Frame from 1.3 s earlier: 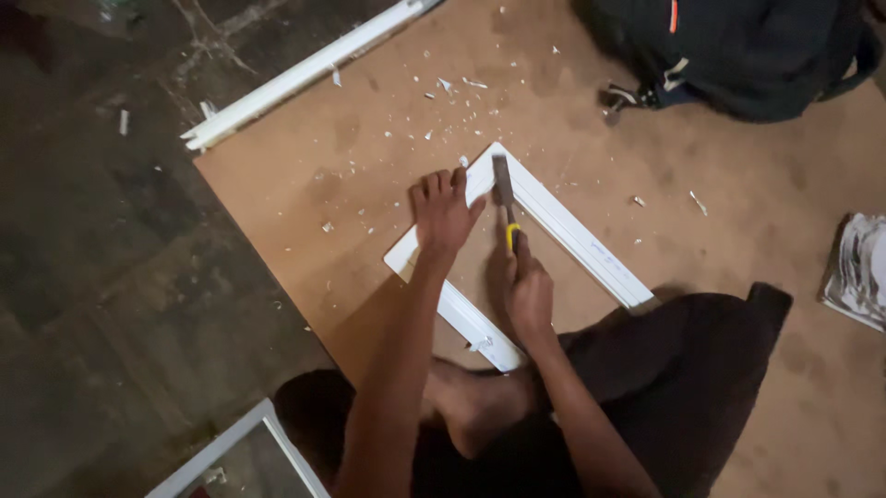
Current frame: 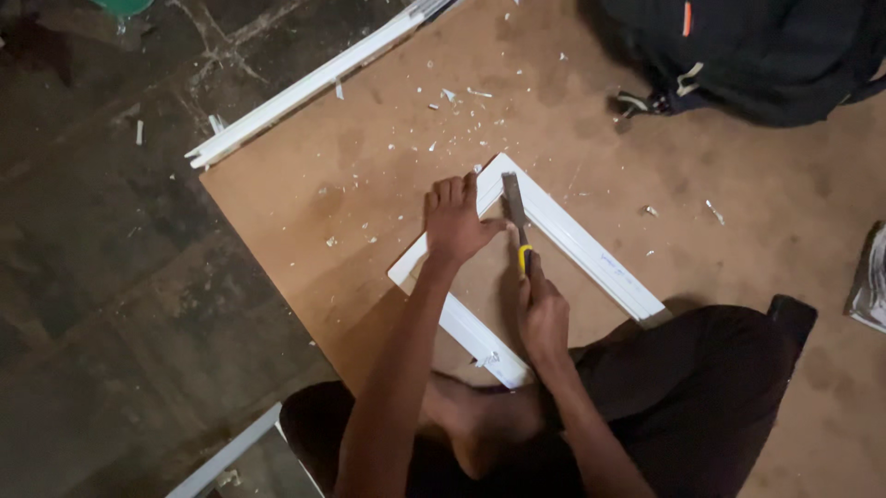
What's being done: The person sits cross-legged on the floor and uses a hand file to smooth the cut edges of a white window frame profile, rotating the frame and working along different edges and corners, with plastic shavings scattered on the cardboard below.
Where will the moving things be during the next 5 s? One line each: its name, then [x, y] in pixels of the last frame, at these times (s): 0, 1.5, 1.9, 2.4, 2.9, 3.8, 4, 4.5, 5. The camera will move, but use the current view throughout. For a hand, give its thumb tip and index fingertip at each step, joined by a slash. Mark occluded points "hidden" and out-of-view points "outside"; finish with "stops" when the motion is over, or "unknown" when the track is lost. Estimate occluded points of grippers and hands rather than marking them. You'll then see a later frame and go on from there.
white rectangular window frame: [532, 288] [529, 287] [529, 287] [529, 283] [531, 285] [535, 275] [560, 253] [553, 218] [487, 240]
yellow-handled hand file: [522, 241] [514, 227] [513, 224] [530, 202] [567, 341] [572, 328] [579, 348] [629, 378] [643, 377]
left hand: [508, 224]/[469, 174] [502, 216]/[468, 183] [502, 214]/[470, 183] [498, 200]/[471, 168] [482, 248]/[461, 203] [483, 282]/[414, 272] [495, 227]/[431, 198] [517, 266]/[469, 220] [424, 230]/[433, 173]
right hand: [527, 280]/[535, 251] [516, 271]/[526, 241] [515, 266]/[525, 236] [534, 231]/[535, 218] [586, 380]/[576, 370] [582, 366]/[576, 368] [592, 398]/[581, 381] [630, 432]/[629, 398] [643, 431]/[644, 398]

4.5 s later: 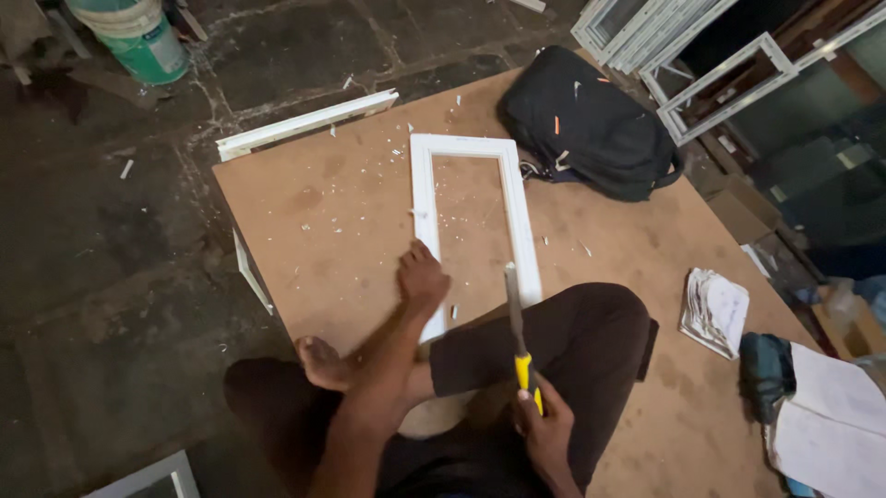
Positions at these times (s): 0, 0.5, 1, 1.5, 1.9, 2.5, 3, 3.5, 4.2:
white rectangular window frame: [473, 242] [424, 249] [430, 282] stops
yellow-handled hand file: [522, 351] [532, 351] [524, 310] [488, 238] [484, 238] [484, 237] [480, 234] [477, 231] [471, 233]
left hand: [445, 278]/[412, 239] [378, 236]/[390, 194] [387, 269]/[392, 237] [448, 227]/[435, 201] [479, 213]/[459, 190] stops
right hand: [522, 393]/[524, 372] [532, 392]/[534, 372] [523, 342]/[523, 335] [485, 262]/[496, 247] [483, 261]/[493, 248] [484, 262]/[495, 247] [475, 257]/[487, 244] [473, 252]/[485, 241] [470, 250]/[475, 243]

